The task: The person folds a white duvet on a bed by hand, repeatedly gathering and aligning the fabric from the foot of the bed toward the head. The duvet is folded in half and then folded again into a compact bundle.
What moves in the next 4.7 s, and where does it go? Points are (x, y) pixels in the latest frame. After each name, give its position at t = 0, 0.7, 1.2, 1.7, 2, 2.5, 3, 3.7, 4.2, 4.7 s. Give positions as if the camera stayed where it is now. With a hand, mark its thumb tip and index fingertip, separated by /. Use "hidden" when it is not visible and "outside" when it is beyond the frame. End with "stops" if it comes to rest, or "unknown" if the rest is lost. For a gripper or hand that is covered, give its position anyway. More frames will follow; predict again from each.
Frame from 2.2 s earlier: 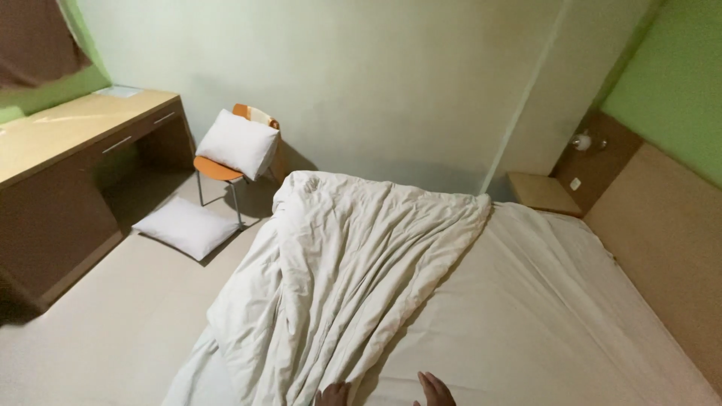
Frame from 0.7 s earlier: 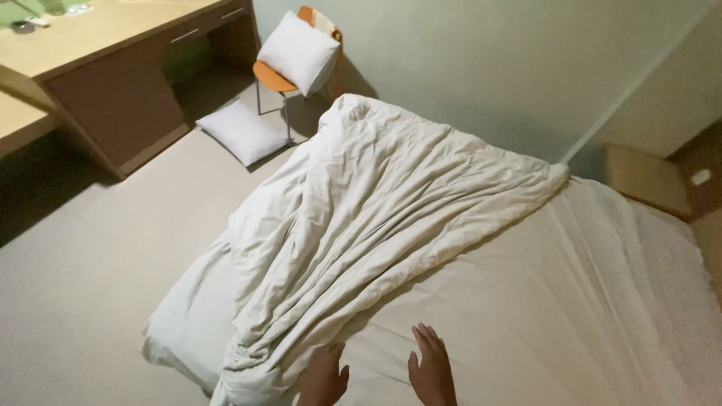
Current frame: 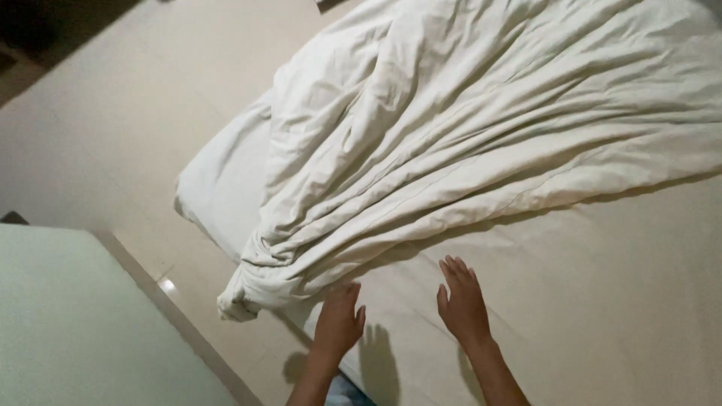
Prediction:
white duvet: (451, 130) (368, 207) (380, 203) (379, 211) (380, 227) (397, 241) (402, 245) (379, 268) (377, 261) (379, 256)
left hand: (363, 308)/(357, 286) (379, 267)/(369, 246) (369, 263)/(374, 249) (374, 299)/(380, 285) (383, 315)/(389, 299) (400, 364)/(406, 345) (407, 375)/(410, 355) (334, 373)/(330, 345) (331, 367)/(327, 341) (342, 384)/(342, 358)
right hand: (442, 286)/(444, 261) (415, 248)/(413, 232) (425, 253)/(415, 235) (432, 278)/(419, 262) (442, 292)/(430, 276) (460, 342)/(445, 320) (462, 352)/(448, 329) (369, 387)/(357, 345) (372, 369)/(358, 342) (388, 386)/(370, 358)

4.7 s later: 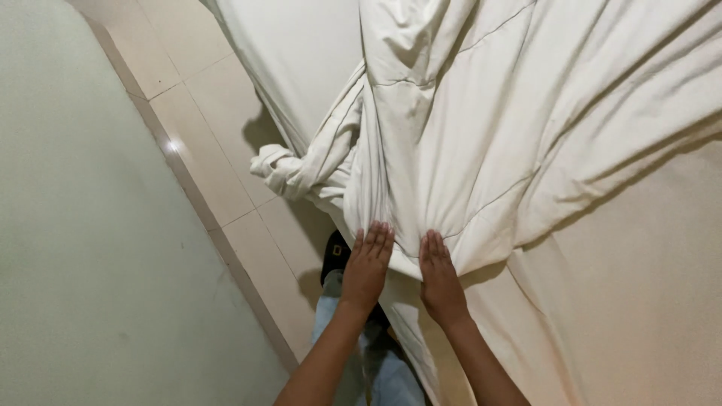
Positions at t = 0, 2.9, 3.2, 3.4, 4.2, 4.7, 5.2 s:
white duvet: (485, 124) outside stops

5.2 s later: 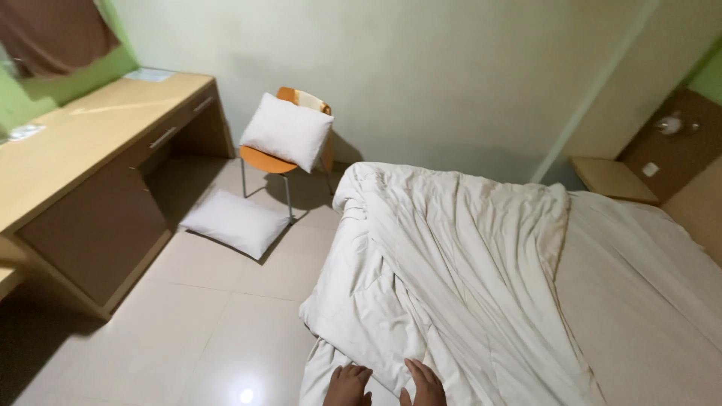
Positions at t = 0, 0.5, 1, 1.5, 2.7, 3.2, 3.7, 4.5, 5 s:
white duvet: (446, 271) (446, 271) (446, 271) (446, 271) (446, 271) (446, 271) (446, 271) (398, 352) (405, 354)
left hand: (366, 397)/(368, 370) (345, 383)/(351, 359) (348, 383)/(357, 358) (324, 363)/(337, 347) (326, 328)/(336, 314) (334, 298)/(344, 288) (332, 286)/(341, 280) (344, 305)/(355, 288) (325, 319)/(335, 306)
right hand: (403, 388)/(407, 360) (392, 393)/(400, 363) (389, 389)/(396, 362) (365, 383)/(379, 363) (367, 339)/(381, 322) (372, 320)/(389, 301) (366, 305)/(382, 292) (341, 323)/(359, 313) (328, 339)/(342, 324)

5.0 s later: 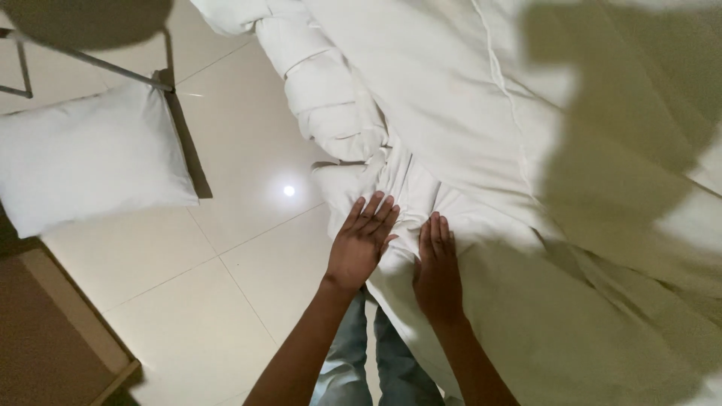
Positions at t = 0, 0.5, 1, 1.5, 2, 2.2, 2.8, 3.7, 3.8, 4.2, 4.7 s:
white duvet: (513, 180) (511, 168) (509, 171) (515, 175) (501, 176) (498, 176) (515, 172) (528, 188) (528, 186) (536, 177) (563, 167)
left hand: (395, 236)/(397, 206) (395, 255)/(394, 228) (394, 292)/(393, 266) (388, 317)/(386, 292) (374, 333)/(371, 311) (374, 331)/(370, 309) (413, 268)/(384, 231) (418, 280)/(407, 246) (425, 293)/(407, 257) (409, 322)/(402, 291) (408, 345)/(401, 309)
right hand: (420, 256)/(426, 223) (417, 272)/(424, 239) (422, 302)/(426, 268) (422, 321)/(423, 288) (409, 334)/(405, 304) (407, 334)/(403, 303) (466, 274)/(494, 238) (505, 297)/(503, 256) (504, 304)/(501, 262) (504, 336)/(497, 294) (519, 356)/(511, 309)

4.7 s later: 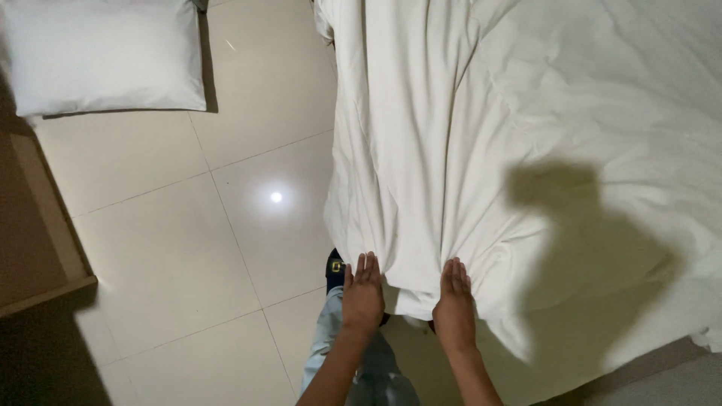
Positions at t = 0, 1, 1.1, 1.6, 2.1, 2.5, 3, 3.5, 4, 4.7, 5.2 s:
white duvet: (508, 164) (593, 97) stops
left hand: (373, 285)/(372, 259) (494, 303)/(472, 250) (523, 310)/(498, 254) outside/(713, 400) outside outside outside outside outside outside (643, 396)/(625, 348)
right hand: (453, 296)/(452, 262) (568, 304)/(604, 266) (583, 312)/(619, 273) outside outside outside outside outside outside outside outside

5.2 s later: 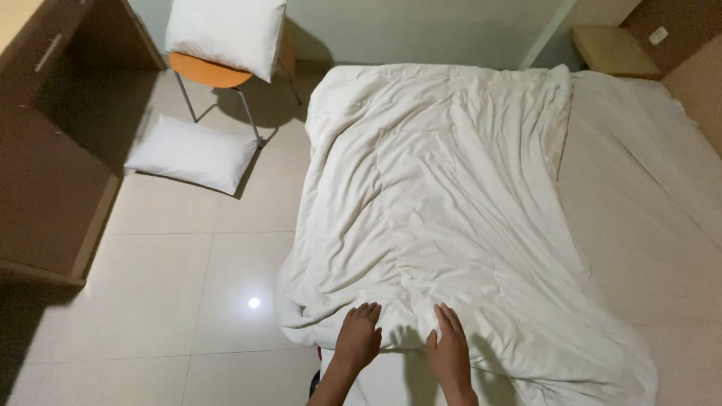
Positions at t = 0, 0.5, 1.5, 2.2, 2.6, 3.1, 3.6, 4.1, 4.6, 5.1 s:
white duvet: (434, 220) (434, 220) (425, 257) (428, 249) (417, 254) (418, 242) (418, 244) (414, 253) (405, 255) (406, 257)
left hand: (377, 331)/(377, 306) (370, 313)/(370, 290) (361, 319)/(373, 298) (355, 313)/(370, 290) (360, 287)/(375, 263) (376, 263)/(386, 240) (391, 228)/(396, 208) (381, 253)/(373, 232) (380, 230)/(376, 213) (381, 226)/(375, 208)
right hand: (434, 331)/(439, 306) (424, 324)/(429, 302) (417, 335)/(409, 306) (412, 325)/(410, 300) (417, 294)/(418, 266) (423, 266)/(425, 241) (433, 233)/(434, 211) (408, 260)/(419, 242) (418, 246)/(419, 227) (417, 240)/(418, 220)

